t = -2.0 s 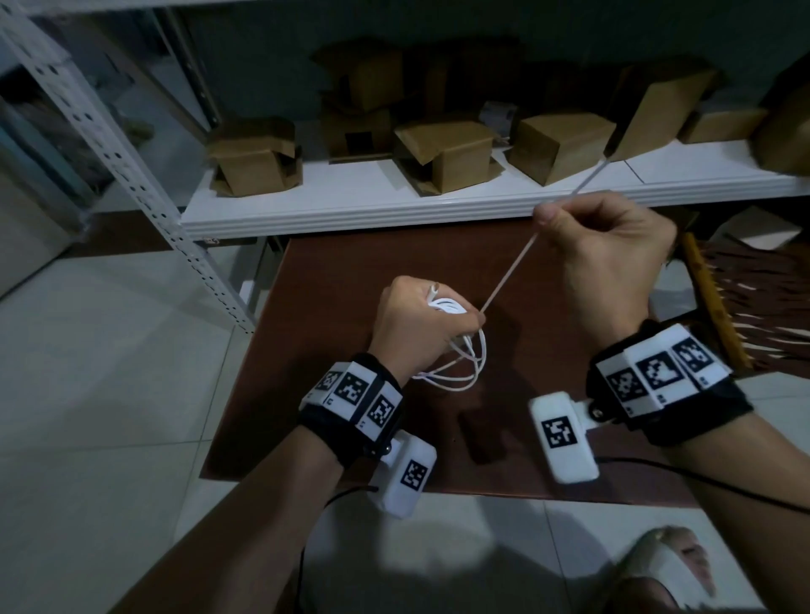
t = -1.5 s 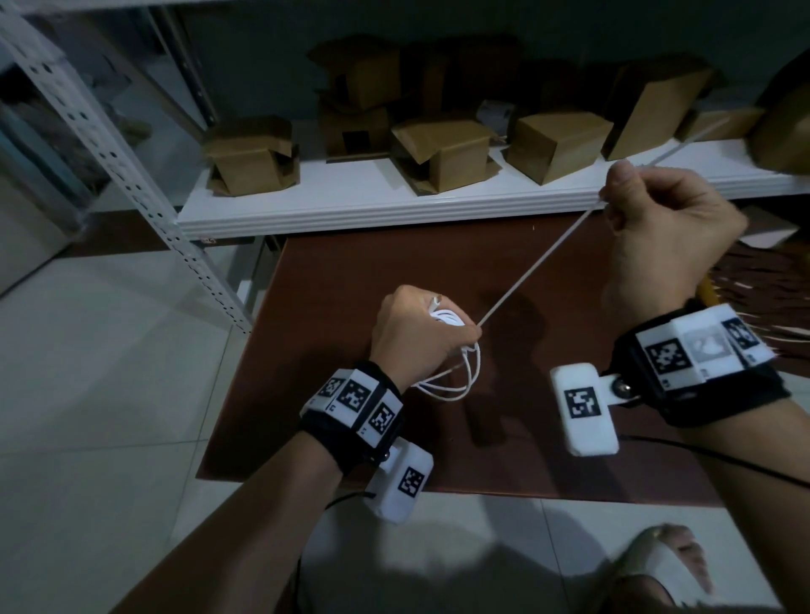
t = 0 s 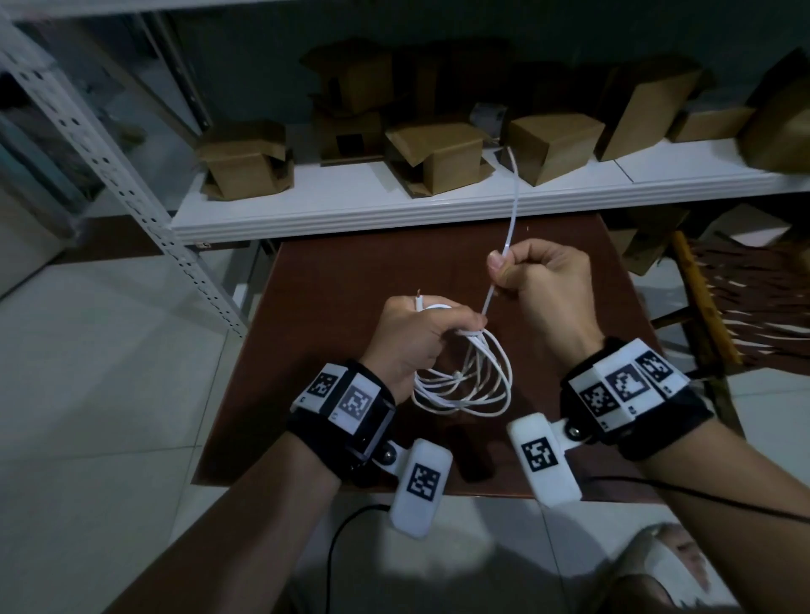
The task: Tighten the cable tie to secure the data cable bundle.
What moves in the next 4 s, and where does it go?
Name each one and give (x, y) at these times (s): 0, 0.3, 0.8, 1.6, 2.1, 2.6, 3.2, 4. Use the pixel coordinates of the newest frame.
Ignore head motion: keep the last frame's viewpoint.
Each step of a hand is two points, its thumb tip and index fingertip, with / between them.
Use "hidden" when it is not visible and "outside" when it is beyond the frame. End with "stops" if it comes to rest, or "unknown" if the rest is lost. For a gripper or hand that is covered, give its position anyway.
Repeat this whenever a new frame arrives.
coiled white data cable: (463, 363) (469, 368) (466, 359) (486, 351) (457, 318) (463, 283) (469, 277) (457, 278)
white cable tie: (509, 241) (543, 226) (566, 217) (511, 245) (467, 237) (505, 208) (509, 201) (496, 198)
left hand: (477, 326)/(475, 324) (483, 333)/(483, 334) (484, 328)/(485, 325) (490, 297)/(490, 297) (416, 235)/(437, 279) (434, 256)/(453, 291) (400, 242)/(450, 272) (397, 240)/(427, 263)
right hand: (488, 260)/(498, 272) (524, 236)/(533, 249) (546, 220)/(553, 238) (542, 206)/(519, 238) (473, 236)/(466, 280) (507, 209)/(486, 248) (517, 203)/(495, 243) (500, 213)/(475, 248)

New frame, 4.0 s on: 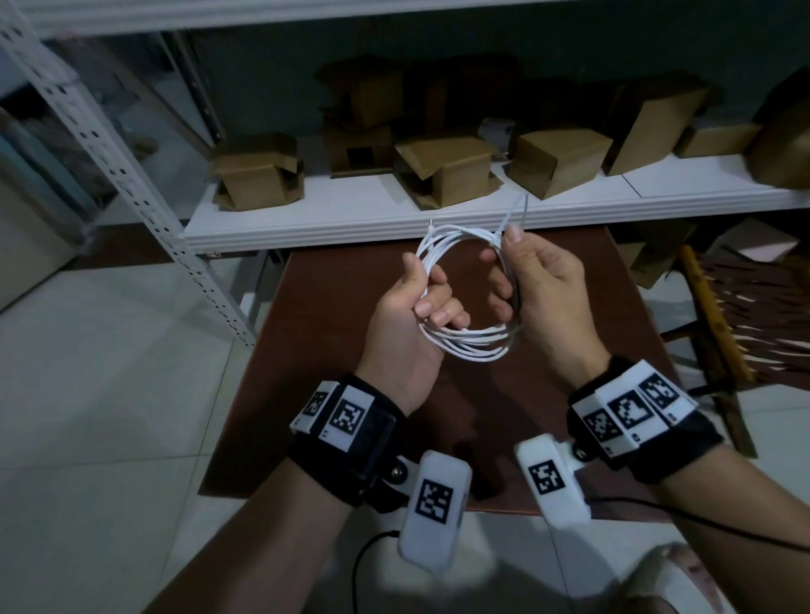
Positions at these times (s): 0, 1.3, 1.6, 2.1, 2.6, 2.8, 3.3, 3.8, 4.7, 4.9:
coiled white data cable: (470, 292) (465, 306) (465, 304) (465, 305) (466, 311) (469, 310) (465, 305) (459, 299) stops
white cable tie: (510, 214) (518, 215) (514, 226) (503, 220) (462, 206) (462, 215) (439, 203) (442, 213) (401, 216) (411, 231)
left hand: (411, 254)/(440, 277) (419, 249)/(421, 296) (421, 244)/(420, 291) (421, 250)/(425, 293) (423, 257)/(428, 300) (425, 259)/(431, 300) (424, 248)/(426, 291) (411, 246)/(421, 287) (413, 263)/(415, 293) (412, 268)/(417, 296)
right hand: (514, 228)/(488, 262) (488, 256)/(461, 265) (490, 256)/(461, 267) (487, 260)/(495, 266) (486, 259)/(476, 258) (485, 258)/(479, 259) (489, 254)/(478, 255) (483, 265)/(470, 264) (470, 282)/(457, 321) (472, 285)/(469, 321)

